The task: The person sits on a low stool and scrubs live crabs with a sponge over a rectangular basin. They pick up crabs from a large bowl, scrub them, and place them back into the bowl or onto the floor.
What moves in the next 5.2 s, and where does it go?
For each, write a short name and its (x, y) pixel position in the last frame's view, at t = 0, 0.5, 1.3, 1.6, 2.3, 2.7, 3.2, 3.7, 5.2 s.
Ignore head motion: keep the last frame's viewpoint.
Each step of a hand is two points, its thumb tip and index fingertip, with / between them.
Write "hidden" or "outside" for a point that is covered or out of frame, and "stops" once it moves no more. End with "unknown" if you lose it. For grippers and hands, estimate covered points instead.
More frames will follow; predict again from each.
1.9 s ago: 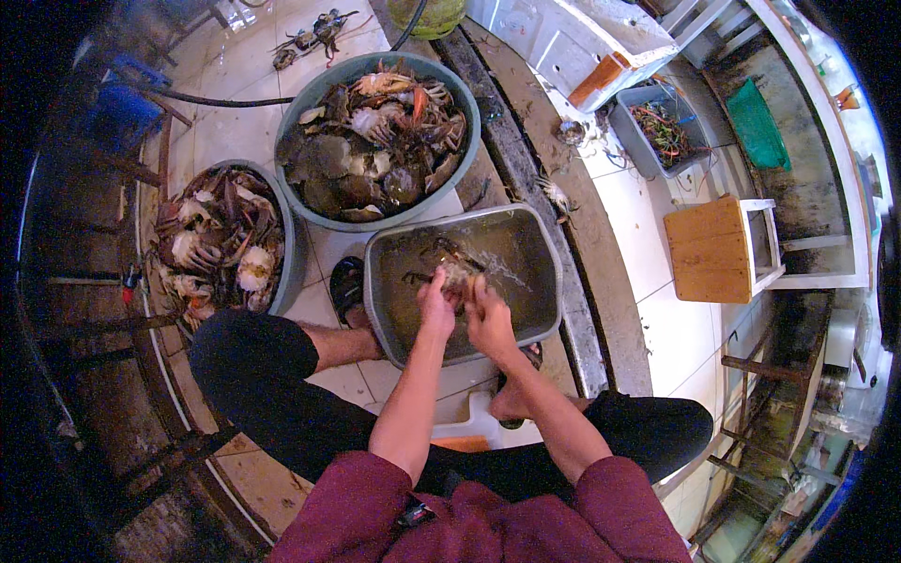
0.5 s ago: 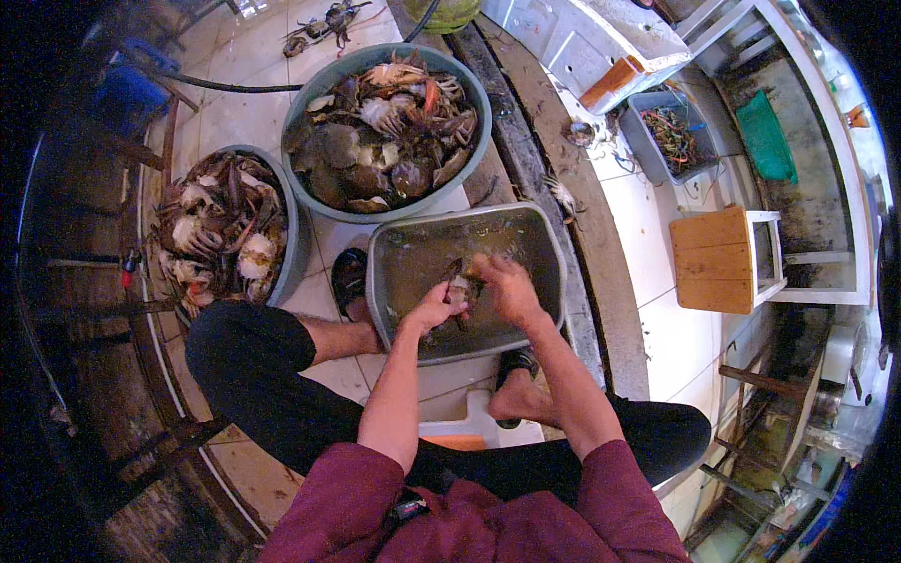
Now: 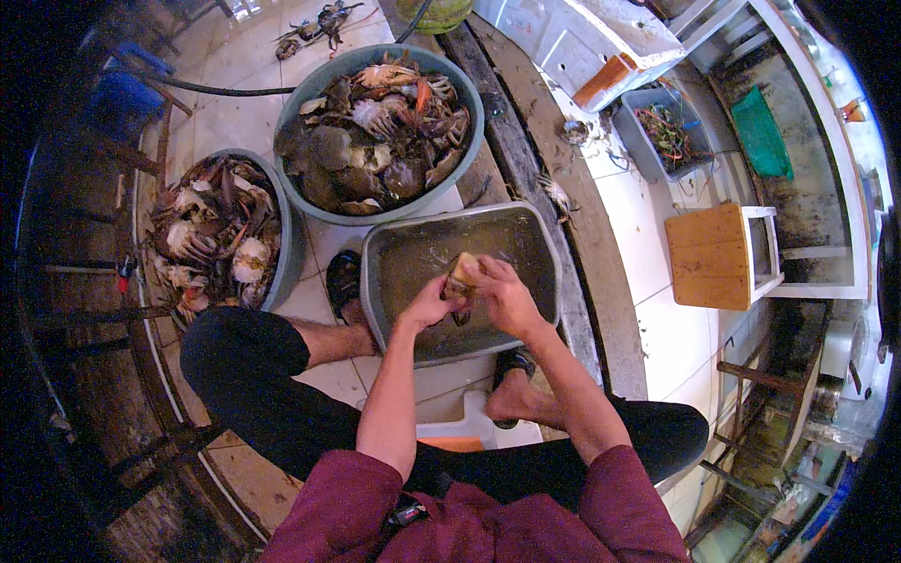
tan scrubbing brush: (466, 270) (508, 296) (482, 268) (502, 301) (446, 291) (458, 273) (475, 263) (529, 291) (492, 309)
crab body piece with dark legs: (456, 291) (452, 268) (458, 279) (451, 290) (445, 313) (450, 297) (454, 280) (454, 282) hidden
left hand: (465, 301)/(464, 280) (460, 287)/(460, 264) (460, 302)/(466, 274) (452, 311)/(454, 291) (445, 312)/(446, 291) (460, 304)/(460, 285) (465, 291)/(467, 269) (444, 267)/(459, 272) (413, 196)/(416, 195)
right hand: (490, 291)/(473, 267) (510, 297)/(508, 279) (486, 274)/(483, 266) (516, 289)/(514, 266) (459, 303)/(454, 273) (471, 291)/(461, 263) (483, 286)/(477, 257) (525, 294)/(533, 287) (483, 306)/(490, 300)

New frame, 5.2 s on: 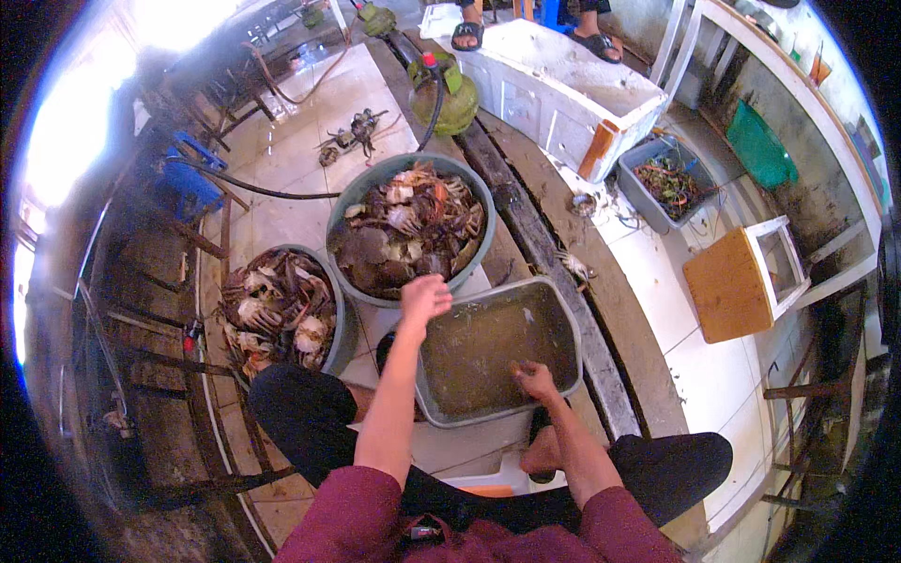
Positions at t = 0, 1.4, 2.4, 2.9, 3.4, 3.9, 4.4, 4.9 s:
tan scrubbing brush: (518, 372) (470, 401) stops
crab shell with pale inside: (581, 204) (581, 204) (581, 204) (558, 193) (495, 196) (490, 187) (508, 170) (475, 333)
dark crab shell: (490, 167) (490, 167) (490, 167) (490, 167) (490, 167) (493, 180) (520, 181) (488, 337)
left hand: (438, 280)/(441, 279) (472, 388)/(470, 388) (438, 408)/(433, 414) (443, 420)/(436, 423) (444, 422)/(435, 423) (448, 423)/(442, 423) (453, 415)/(444, 415) (461, 375)/(464, 381)
right hand: (514, 372)/(521, 367) (572, 275)/(579, 263) (590, 211)/(603, 202) (570, 196)/(578, 196) (502, 202)/(510, 197) (496, 197)/(504, 195) (533, 206)/(535, 195) (495, 345)/(500, 329)

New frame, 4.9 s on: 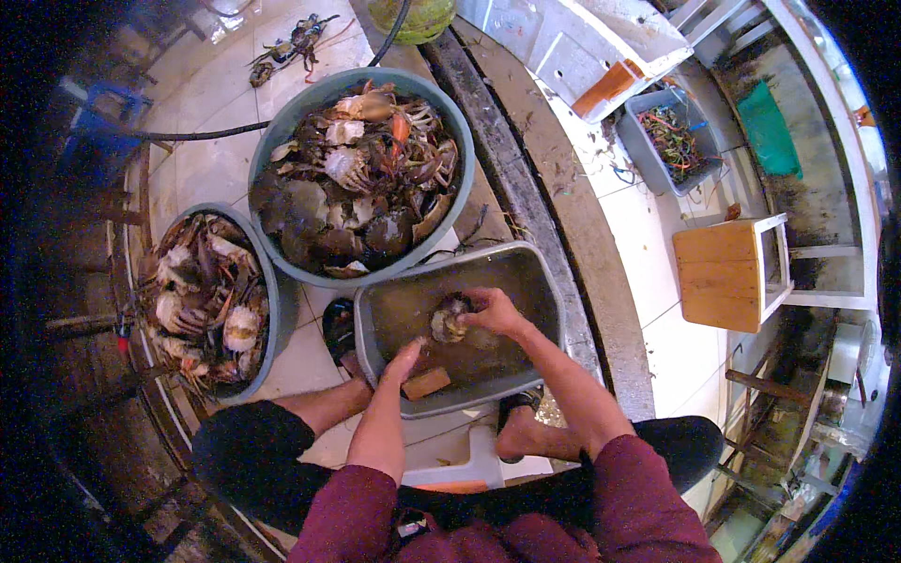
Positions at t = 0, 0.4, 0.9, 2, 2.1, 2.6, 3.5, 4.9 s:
tan scrubbing brush: (425, 383) (437, 382) (434, 361) (483, 291) (517, 278) (503, 319) (463, 328) (496, 321)
crab shell with pale inside: (448, 325) (407, 323) stops
dark crab shell: (456, 305) (455, 286) hidden (453, 307) (454, 304) (457, 299) (448, 322) (471, 304)
left hand: (423, 337)/(426, 339) (447, 385)/(438, 367) (444, 344)/(445, 337) (437, 283)/(451, 290) (442, 279)/(454, 287) (438, 296)/(444, 296) (418, 305)/(444, 297) (437, 276)/(472, 272)
right hand: (465, 316)/(470, 295) (474, 355)/(477, 329) (472, 341)/(488, 316) (472, 298)/(479, 282) (519, 287)/(524, 267) (511, 318)/(515, 300) (464, 339)/(472, 305) (501, 325)/(498, 286)

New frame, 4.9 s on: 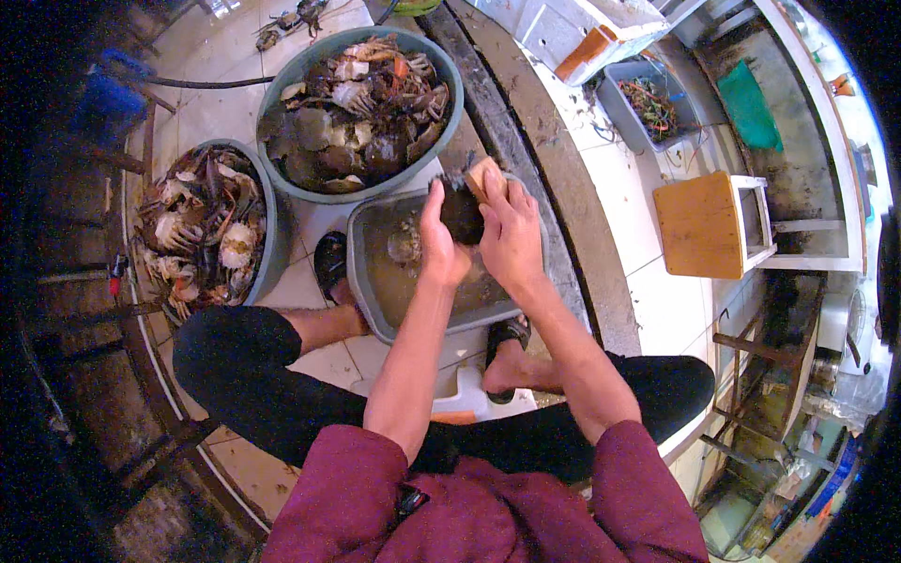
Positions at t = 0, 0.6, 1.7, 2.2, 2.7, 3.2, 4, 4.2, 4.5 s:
tan scrubbing brush: (483, 177) (471, 194) (458, 193) (455, 230) (466, 239) (476, 219) (447, 270) (495, 241) (465, 246)
dark crab shell: (459, 211) (446, 218) (452, 235) (437, 207) (433, 209) (441, 227) (426, 278) (431, 269) (428, 278)
left hand: (428, 181)/(460, 178) (428, 175)/(460, 175) (421, 191)/(463, 175) (411, 198)/(429, 169) (407, 198)/(418, 169) (417, 202)/(437, 175) (407, 256)/(429, 255) stops
right hand: (487, 225)/(484, 184) (484, 223)/(477, 182) (478, 237)/(465, 191) (475, 266)/(458, 220) (482, 270)/(465, 225) (486, 250)/(475, 208) (456, 263)/(451, 252) (490, 246)/(493, 235) (471, 250)/(469, 242)

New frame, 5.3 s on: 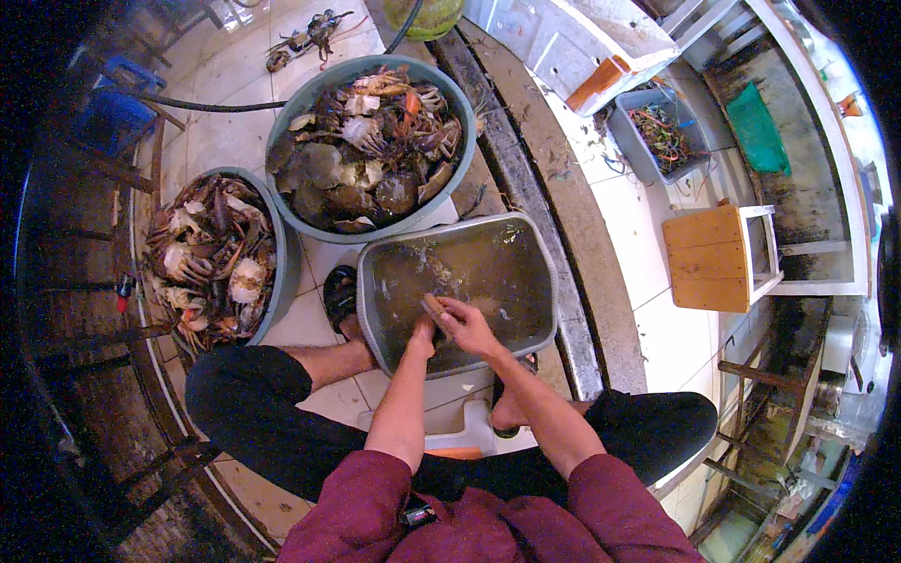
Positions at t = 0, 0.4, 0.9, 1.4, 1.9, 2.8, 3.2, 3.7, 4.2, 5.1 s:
tan scrubbing brush: (435, 308) (480, 283) (470, 279) (458, 277) (455, 276) (491, 268) (488, 291) (509, 285) (448, 267) (494, 259)
dark crab shell: (438, 311) (440, 310) (416, 288) (422, 275) (422, 272) (418, 276) (427, 291) (424, 286) (442, 294) (449, 299)
left hand: (432, 308)/(442, 307) (419, 286)/(441, 282) (394, 265)/(404, 262) (395, 256)/(403, 250) (398, 254)/(406, 244) (394, 258)/(409, 245) (397, 269)/(414, 262) (398, 273)/(418, 263) (459, 303)/(452, 277) (448, 285)/(447, 267)
right hand: (442, 313)/(439, 298) (486, 293)/(489, 273) (474, 302)/(468, 277) (470, 308)/(451, 279) (471, 309)/(454, 280) (495, 298)/(484, 270) (488, 299)/(484, 285) (504, 290)/(509, 276) (475, 283)/(455, 265) (502, 264)/(496, 244)

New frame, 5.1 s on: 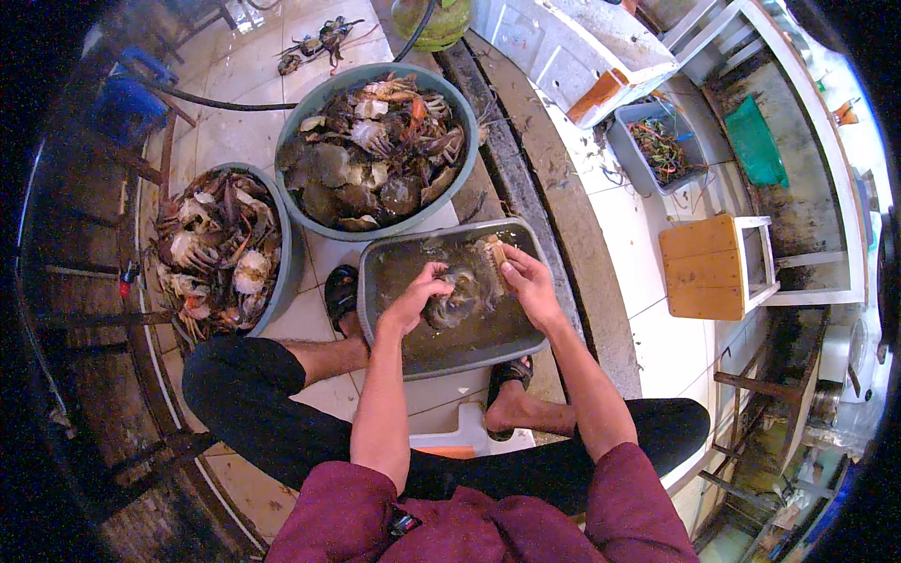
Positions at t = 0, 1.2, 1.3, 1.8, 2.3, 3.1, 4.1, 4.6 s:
tan scrubbing brush: (497, 262) (470, 255) (457, 253) (462, 257) (472, 277) (501, 289) (471, 262) (464, 283)
dark crab shell: (452, 298) (430, 280) (430, 274) (441, 272) (438, 272) (435, 278) (432, 267) (433, 270)
left hand: (451, 284)/(451, 268) (409, 253)/(421, 256) (411, 250)/(420, 252) (432, 246)/(433, 246) (435, 245)/(438, 245) (413, 251)/(419, 252) (409, 251)/(420, 248) (406, 251)/(415, 248)
right hand: (504, 266)/(499, 247) (484, 275)/(479, 250) (475, 281)/(469, 256) (476, 294)/(464, 261) (484, 302)/(475, 272) (505, 308)/(501, 290) (474, 288)/(479, 261) (465, 305)/(470, 278)

